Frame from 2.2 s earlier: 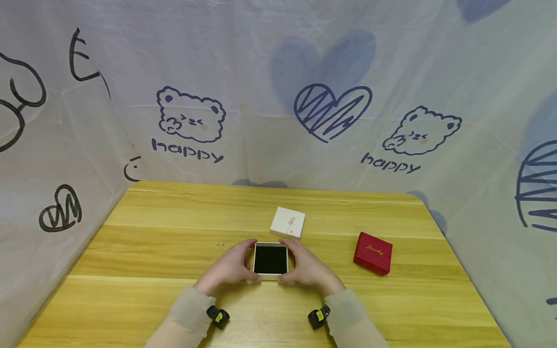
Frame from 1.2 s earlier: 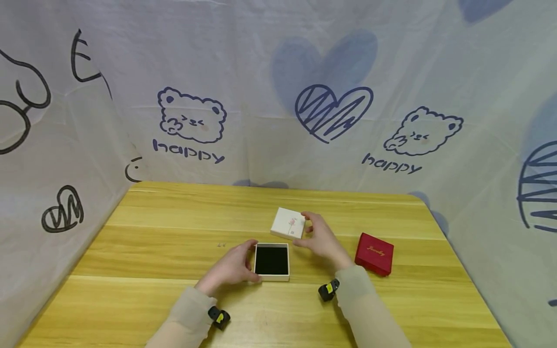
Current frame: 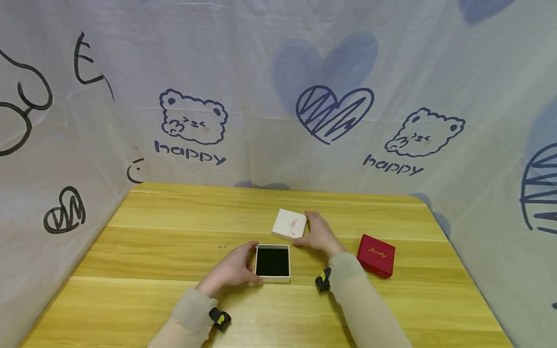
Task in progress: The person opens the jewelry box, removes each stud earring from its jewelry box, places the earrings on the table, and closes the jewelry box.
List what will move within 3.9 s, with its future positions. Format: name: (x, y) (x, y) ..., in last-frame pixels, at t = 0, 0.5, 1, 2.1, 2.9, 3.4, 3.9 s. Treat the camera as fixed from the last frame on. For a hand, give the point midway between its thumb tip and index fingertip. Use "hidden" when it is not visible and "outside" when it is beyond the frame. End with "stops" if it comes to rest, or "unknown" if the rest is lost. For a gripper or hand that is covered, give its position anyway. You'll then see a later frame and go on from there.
white jewelry box lid with pink print: (290, 224) (290, 226) (291, 227) (273, 245) (272, 256) stops
left hand: (260, 257) (260, 256) (259, 256) (256, 245) (259, 250) stops
right hand: (296, 223) (295, 226) (296, 226) (281, 243) (280, 251) stops

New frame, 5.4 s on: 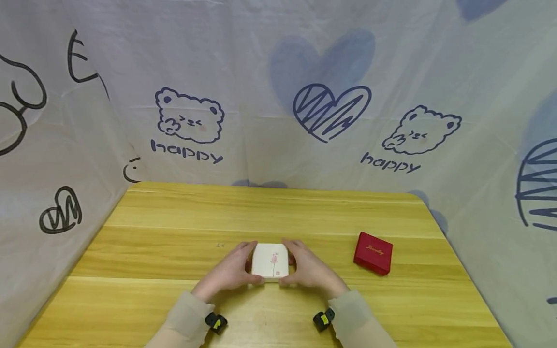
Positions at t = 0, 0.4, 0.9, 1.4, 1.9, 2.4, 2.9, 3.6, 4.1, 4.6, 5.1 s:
white jewelry box base: (271, 280) (271, 280) (271, 280) (268, 277) (255, 263) (239, 246) (231, 239) (225, 237) stops
white jewelry box lid with pink print: (271, 261) (271, 261) (271, 261) (268, 259) (255, 244) (240, 230) (231, 223) (226, 222) stops
left hand: (259, 255) (254, 248) (256, 254) (255, 252) (241, 238) (226, 224) (217, 220) (212, 220) stops
right hand: (279, 255) (280, 251) (280, 253) (278, 251) (266, 239) (252, 226) (247, 220) (241, 219) (239, 218) (240, 219) (257, 224)

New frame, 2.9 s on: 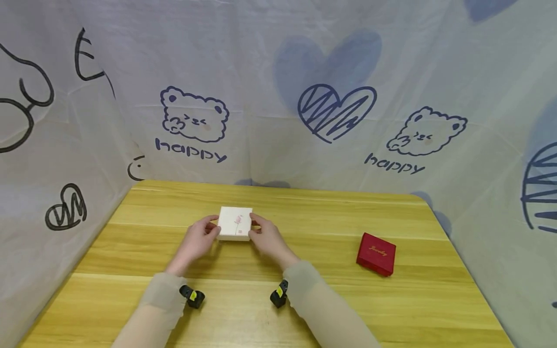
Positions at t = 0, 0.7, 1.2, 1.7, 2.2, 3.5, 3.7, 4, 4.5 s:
left hand: (221, 219) (215, 219) (213, 219) (212, 218) (214, 218) (284, 243) (296, 246) (310, 248) (326, 248)
right hand: (250, 219) (244, 219) (242, 218) (243, 219) (260, 224) (359, 231) (370, 234) (381, 239) (382, 243)

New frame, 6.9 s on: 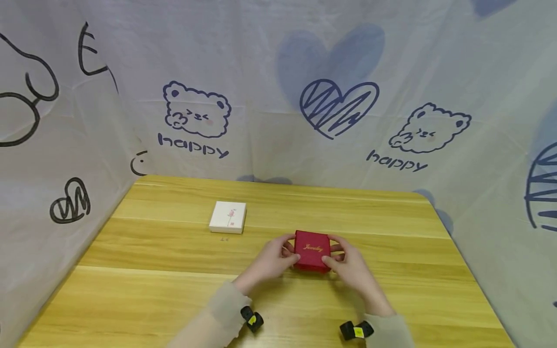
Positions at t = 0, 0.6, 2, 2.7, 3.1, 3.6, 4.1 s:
red jewelry box base: (312, 266) (286, 271) (277, 276) stops
red jewelry box lid with gold lettering: (312, 248) (287, 254) (277, 259) stops
left hand: (295, 241) (272, 247) (263, 255) stops
right hand: (321, 242) (296, 247) (285, 251) (281, 253) (280, 255) stops

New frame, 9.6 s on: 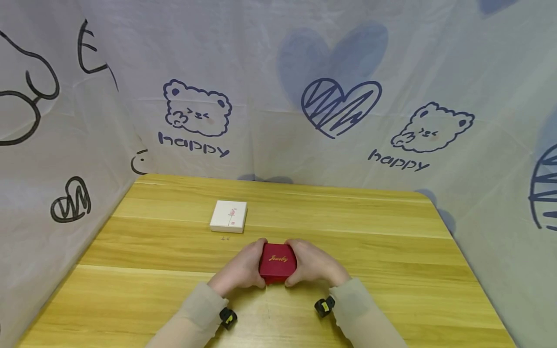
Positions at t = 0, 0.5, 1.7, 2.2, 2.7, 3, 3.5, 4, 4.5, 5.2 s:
red jewelry box lid with gold lettering: (278, 259) (277, 258) (293, 247) (310, 237) (318, 234) (319, 233) (318, 230) stops
right hand: (281, 260) (281, 260) (296, 246) (310, 237) (318, 235) (319, 233) (320, 228) (321, 227) (322, 228) (296, 243)

